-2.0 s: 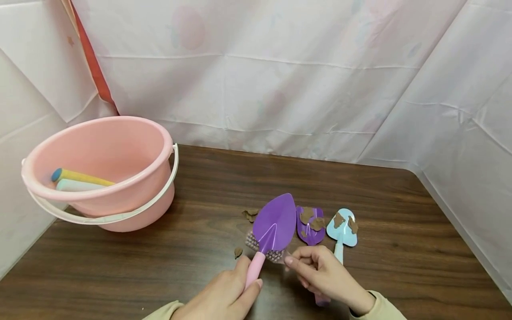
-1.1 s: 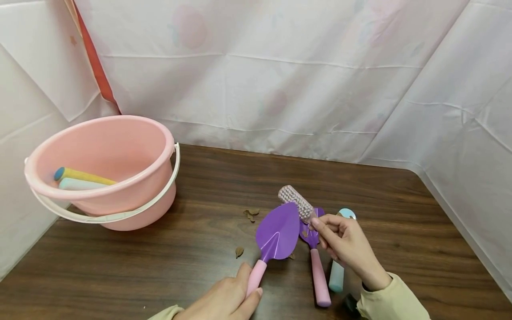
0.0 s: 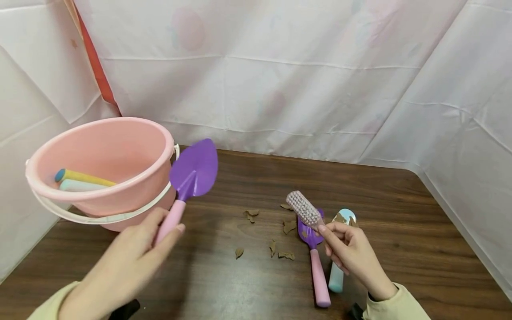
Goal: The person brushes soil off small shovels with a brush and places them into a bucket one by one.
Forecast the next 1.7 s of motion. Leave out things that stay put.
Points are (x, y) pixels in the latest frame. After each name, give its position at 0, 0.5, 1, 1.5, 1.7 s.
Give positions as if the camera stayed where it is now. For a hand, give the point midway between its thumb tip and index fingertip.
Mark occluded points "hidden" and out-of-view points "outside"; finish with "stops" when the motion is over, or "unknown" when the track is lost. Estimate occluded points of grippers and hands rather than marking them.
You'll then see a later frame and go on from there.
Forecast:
purple pointed trowel with pink handle: (186, 187) (119, 144) (114, 146) (121, 164) hidden
left hand: (172, 230) (94, 185) (80, 162) (88, 169) unknown

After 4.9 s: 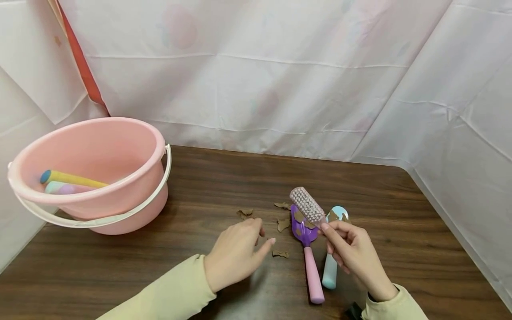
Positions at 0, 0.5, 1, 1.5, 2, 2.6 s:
purple square shovel with pink handle: (306, 239) (306, 239) (304, 241) (302, 237) (292, 231) (267, 231)
left hand: (263, 242) (299, 270) (307, 276) (297, 257) (283, 251) (259, 259)

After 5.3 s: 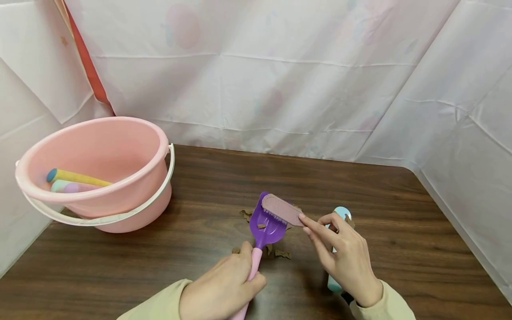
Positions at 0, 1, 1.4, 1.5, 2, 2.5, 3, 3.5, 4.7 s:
purple square shovel with pink handle: (262, 238) (260, 239) (260, 245) stops
pink scrubbing brush: (293, 215) (293, 227) (283, 240) (283, 239) (298, 218) (310, 209) (282, 245) (301, 220) (303, 227)
left hand: (249, 275) (246, 276) (248, 276) (249, 278) (248, 285) (247, 284) (248, 278) (246, 288) (246, 283)
right hand: (299, 225) (301, 238) (289, 250) (289, 249) (301, 231) (311, 223) (288, 255) (302, 233) (308, 239)

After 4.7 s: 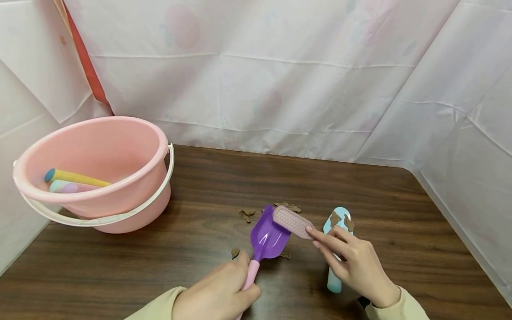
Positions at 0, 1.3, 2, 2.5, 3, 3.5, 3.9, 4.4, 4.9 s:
pink scrubbing brush: (303, 228) (280, 244) (302, 214) (306, 225) (282, 257) (300, 237) (302, 232) (303, 227) (307, 218)
left hand: (246, 284) (248, 287) (247, 292) (247, 284) (250, 285) (247, 288) (246, 290) (246, 295) (245, 297)
right hand: (308, 240) (285, 253) (304, 226) (308, 240) (289, 268) (301, 248) (304, 244) (306, 240) (311, 232)

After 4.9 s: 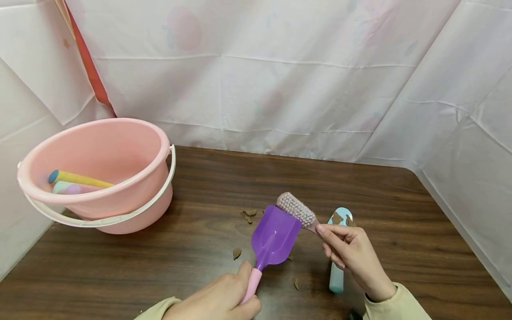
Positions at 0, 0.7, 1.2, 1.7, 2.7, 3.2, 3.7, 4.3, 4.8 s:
pink scrubbing brush: (308, 219) (292, 250) (303, 233) (303, 226) (314, 217) (295, 249) (305, 238) (310, 218) (300, 248)
left hand: (246, 298) (248, 288) (247, 293) (246, 297) (246, 295) (250, 296) (251, 304) (250, 309) (251, 304)
right hand: (312, 233) (296, 259) (304, 243) (305, 238) (315, 235) (293, 258) (303, 246) (310, 234) (298, 256)

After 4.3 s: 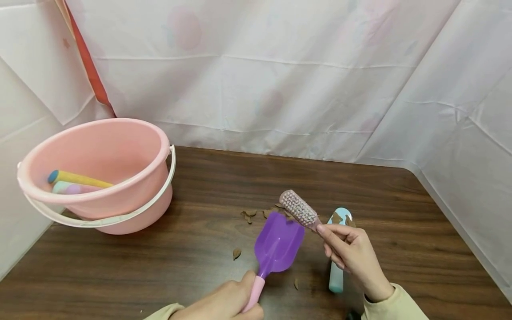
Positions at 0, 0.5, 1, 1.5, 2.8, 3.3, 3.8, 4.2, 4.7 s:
purple square shovel with pink handle: (269, 261) (269, 256) (265, 264) (263, 259) (263, 254) (260, 261) (259, 256) stops
pink scrubbing brush: (310, 218) (300, 248) (311, 218) (306, 221) (301, 234) (317, 206) (289, 239) (303, 221) (308, 219)
left hand: (251, 309) (252, 304) (248, 308) (246, 304) (246, 298) (241, 303) (241, 296) stops
right hand: (310, 234) (298, 256) (314, 235) (316, 235) (303, 245) (326, 227) (302, 244) (311, 231) (314, 229)

